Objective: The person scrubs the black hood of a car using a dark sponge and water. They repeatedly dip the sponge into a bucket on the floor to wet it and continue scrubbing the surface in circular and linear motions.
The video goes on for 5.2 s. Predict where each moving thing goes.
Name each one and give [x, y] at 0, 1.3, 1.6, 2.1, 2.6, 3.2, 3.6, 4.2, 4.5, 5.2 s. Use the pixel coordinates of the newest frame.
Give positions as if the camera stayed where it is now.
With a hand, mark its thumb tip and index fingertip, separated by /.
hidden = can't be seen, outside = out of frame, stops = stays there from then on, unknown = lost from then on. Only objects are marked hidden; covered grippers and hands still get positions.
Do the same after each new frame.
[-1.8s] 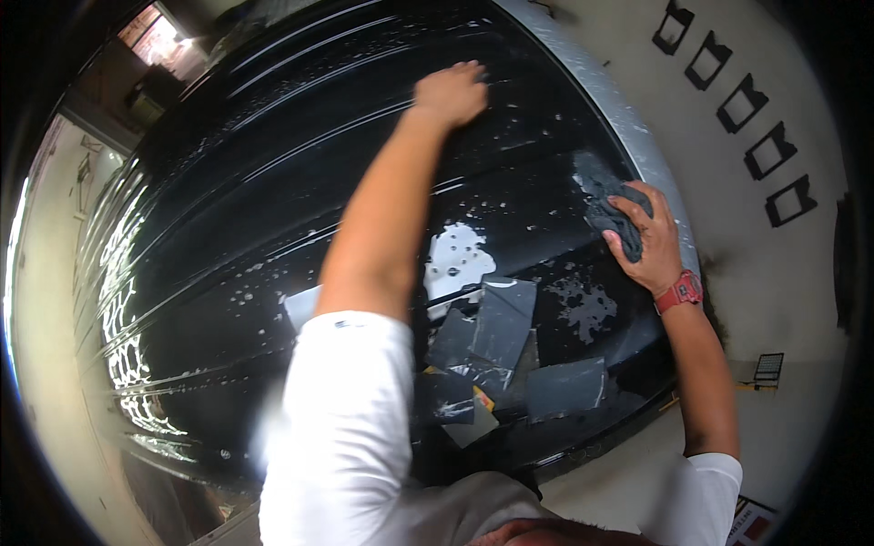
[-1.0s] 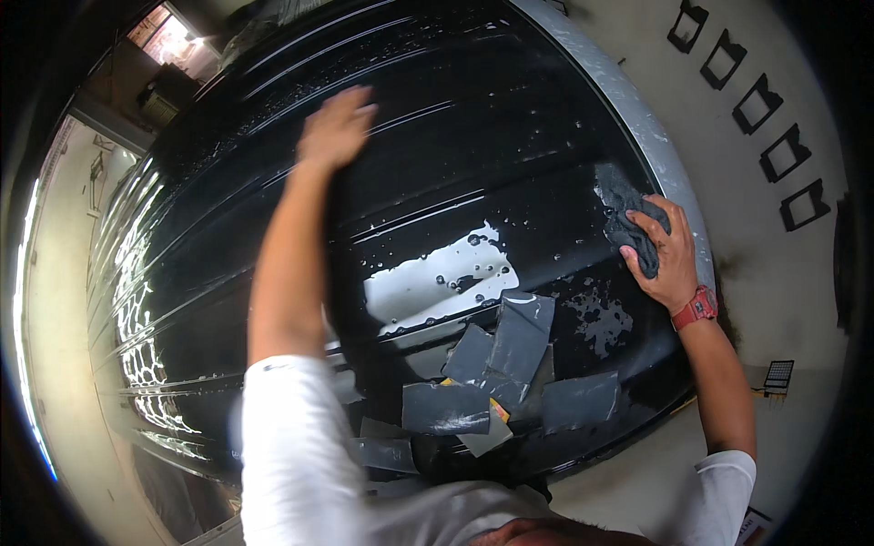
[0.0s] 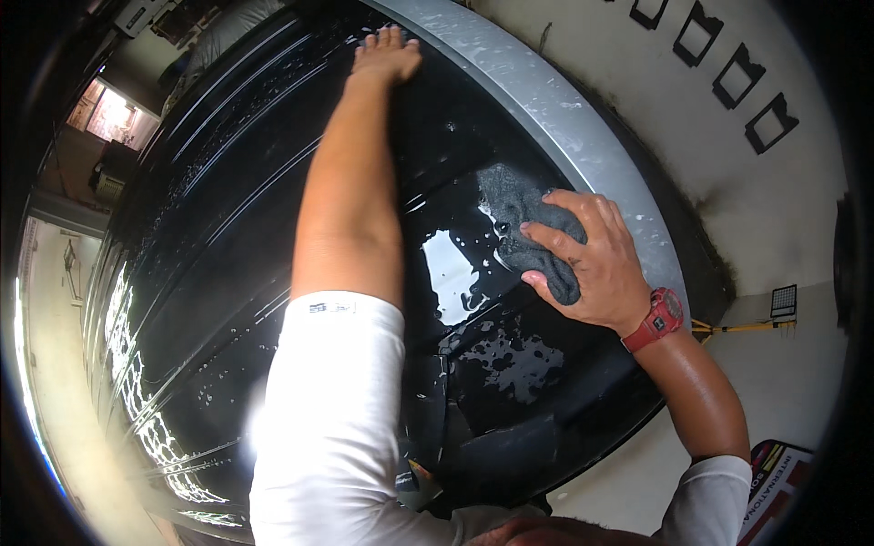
dark gray wet cloth: [537, 239] [546, 157] [326, 133] [556, 224] [563, 234] [568, 234] [579, 231] [573, 232] [562, 229] [575, 228]
left hand: [407, 44]/[390, 29] [260, 186]/[255, 163] [305, 171]/[297, 139] [348, 107]/[356, 91] [299, 134]/[309, 111] [273, 132]/[272, 109] [298, 123]/[294, 100] [324, 98]/[310, 79] [437, 44]/[409, 31] [309, 114]/[303, 93]
right hand: [536, 274]/[529, 231] [519, 175]/[538, 158] [347, 146]/[345, 113] [558, 239]/[572, 211] [554, 246]/[570, 218] [557, 245]/[572, 212] [564, 244]/[579, 210] [554, 244]/[569, 210] [554, 244]/[567, 209] [567, 242]/[580, 206]

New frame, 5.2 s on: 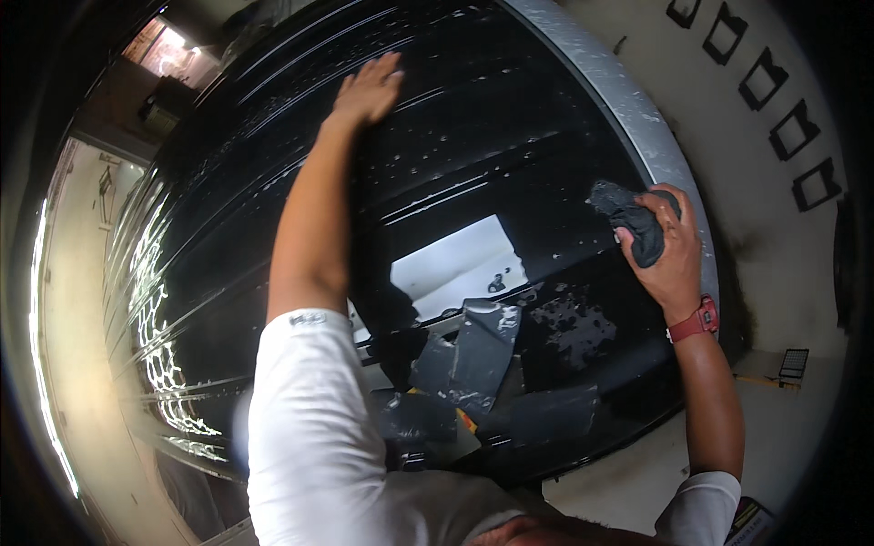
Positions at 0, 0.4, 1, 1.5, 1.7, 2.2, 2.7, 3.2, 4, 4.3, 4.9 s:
dark gray wet cloth: [635, 221] [629, 218] [643, 219] [635, 220] [631, 208] [630, 215] [629, 220] [628, 217] [670, 213] [352, 69] [600, 170]
left hand: [396, 75]/[390, 55] [334, 97]/[322, 83] [282, 134]/[270, 121] [224, 183]/[222, 167] [375, 90]/[382, 73] [299, 138]/[315, 124] [288, 148]/[306, 132] [381, 92]/[398, 79] [269, 143]/[262, 128] [339, 124]/[328, 113] [284, 153]/[276, 139]
right hand: [626, 232]/[642, 203] [624, 228]/[639, 199] [635, 222]/[649, 195] [626, 223]/[639, 196] [631, 220]/[645, 193] [626, 224]/[641, 197] [621, 231]/[639, 203] [623, 231]/[642, 202] [653, 195]/[676, 196] [343, 85]/[362, 67] [592, 175]/[610, 157]

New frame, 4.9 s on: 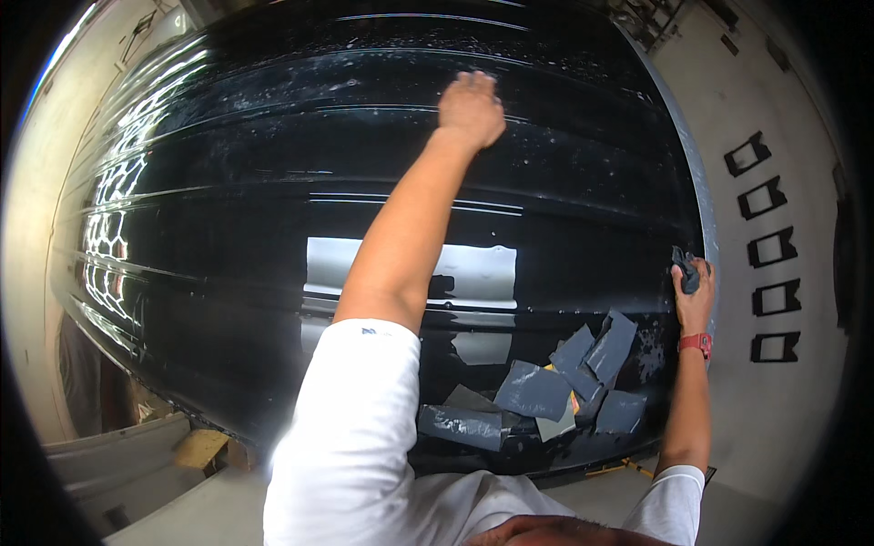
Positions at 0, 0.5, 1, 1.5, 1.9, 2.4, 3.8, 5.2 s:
dark gray wet cloth: [686, 272] [691, 280] [695, 323] [697, 323] [696, 314] stops
left hand: [482, 96]/[473, 78] [540, 93]/[529, 69] [491, 81]/[483, 59] [521, 86]/[519, 65] [383, 71]/[374, 52] [645, 128]/[638, 105] [545, 88]/[540, 68] [612, 159]/[611, 129]
right hand: [681, 272]/[694, 268] [684, 279]/[698, 274] [685, 323]/[699, 314] [689, 326]/[703, 316] [688, 317]/[701, 308] stops

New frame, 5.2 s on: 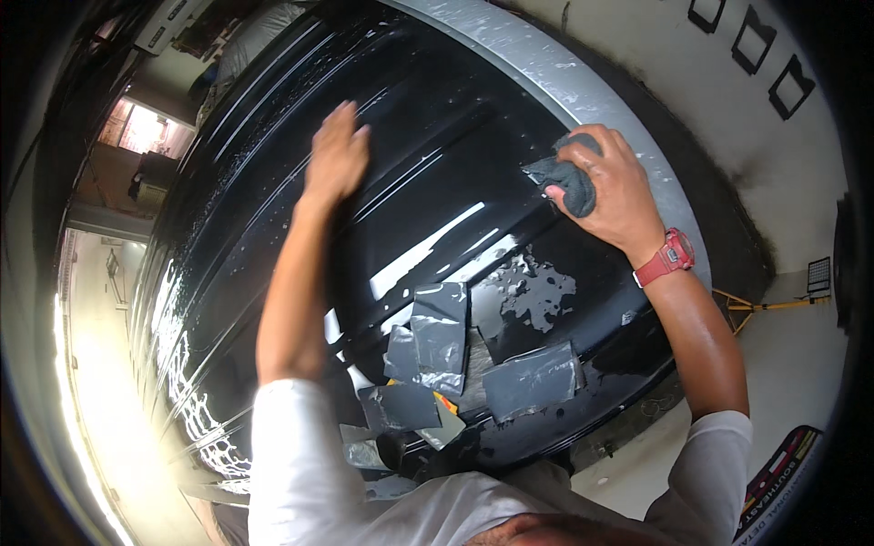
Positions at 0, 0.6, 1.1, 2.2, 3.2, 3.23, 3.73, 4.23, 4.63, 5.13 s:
dark gray wet cloth: [569, 177] [570, 176] [565, 176] [573, 173] [580, 199] [619, 216] [632, 243] [637, 242] stops
small dark sandpaper piece: hidden hidden hidden hidden hidden hidden [475, 87] [465, 64] [454, 79] [456, 75]
left hand: [363, 127]/[347, 103] [363, 136]/[352, 107] [301, 216]/[296, 185] [508, 87]/[485, 58] [435, 236]/[443, 191] [423, 240]/[432, 195] [505, 98]/[479, 68] [465, 52]/[471, 47] [472, 80]/[452, 85] [480, 88]/[449, 74]
right hand: [555, 188]/[570, 161] [551, 186]/[565, 157] [554, 186]/[567, 157] [565, 182]/[575, 155] [572, 212]/[586, 182] [601, 222]/[615, 193] [615, 249]/[635, 225] [624, 249]/[644, 225] stops

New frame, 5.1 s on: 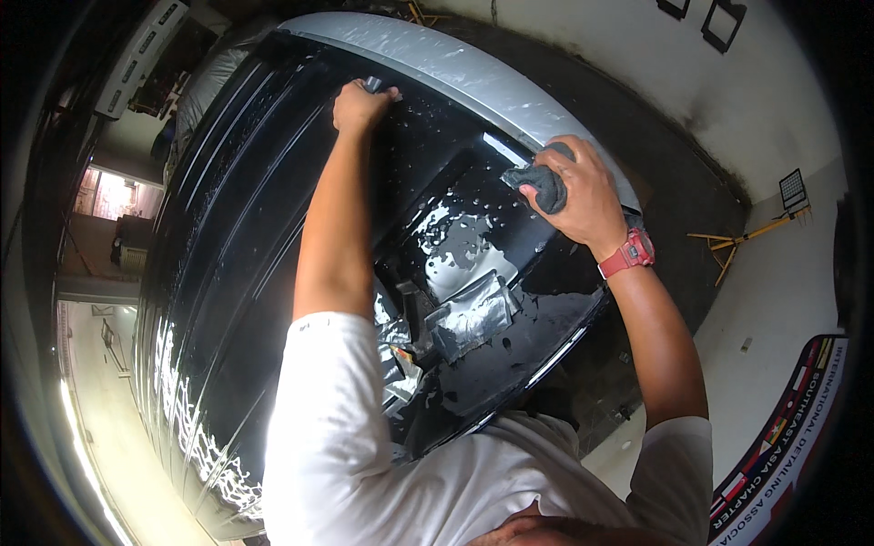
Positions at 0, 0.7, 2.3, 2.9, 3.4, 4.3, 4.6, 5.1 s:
dark gray wet cloth: [544, 182] [547, 182] [549, 178] [559, 161] [560, 158] [554, 166] [555, 165] [373, 186]
small dark sandpaper piece: [373, 87] [404, 94] [420, 154] [465, 131] [493, 156] [487, 152] [363, 162] [335, 198]
left hand: [394, 93]/[369, 88] [415, 97]/[391, 96] [443, 187]/[453, 148] [484, 170]/[491, 130] [501, 191]/[511, 151] [494, 175]/[500, 137] [391, 178]/[384, 146] [351, 227]/[351, 194]
right hand: [527, 189]/[544, 167] [531, 187]/[547, 166] [538, 183]/[550, 163] [560, 176]/[552, 142] [560, 174]/[553, 140] [541, 176]/[547, 140] [533, 178]/[551, 151] [376, 204]/[389, 170]

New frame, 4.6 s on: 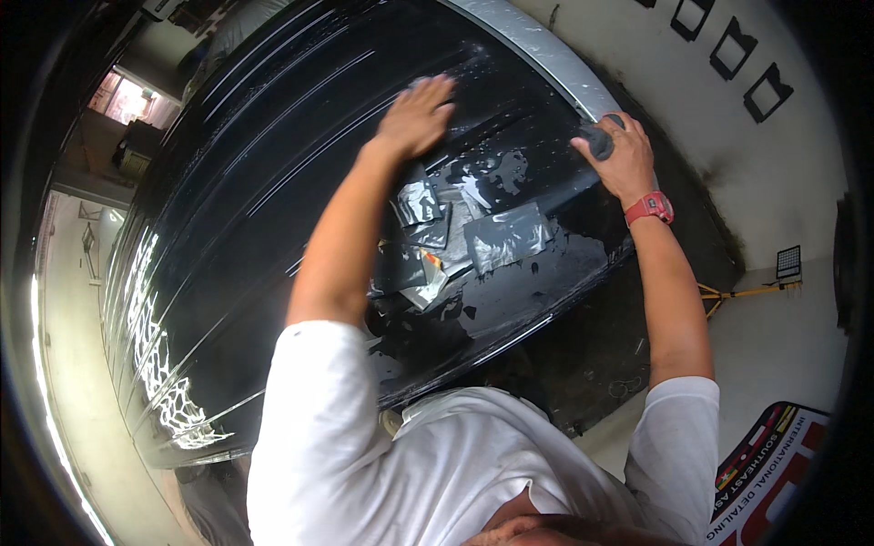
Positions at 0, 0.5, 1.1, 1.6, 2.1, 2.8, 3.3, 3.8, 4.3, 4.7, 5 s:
dark gray wet cloth: [598, 138] [448, 97] [626, 143] [630, 144] [498, 141] [543, 125] [555, 119] [555, 118] stops
small dark sandpaper piece: [426, 90] [393, 111] [349, 142] hidden hidden hidden [478, 52] [275, 129] [434, 32] [386, 53] hidden
left hand: [448, 110]/[448, 83] [398, 142]/[405, 115] [361, 169]/[372, 137] [506, 94]/[522, 71] [505, 91]/[517, 68] [531, 122]/[545, 96] [489, 57]/[478, 34] [296, 133]/[295, 109] [451, 43]/[443, 24] [398, 64]/[399, 43] [408, 74]/[411, 53]
right hand: [578, 143]/[596, 127] [447, 112]/[465, 90] [619, 145]/[634, 129] [604, 144]/[625, 129] [491, 154]/[499, 124] [543, 129]/[557, 113] [549, 127]/[560, 101] [553, 123]/[560, 96] stops

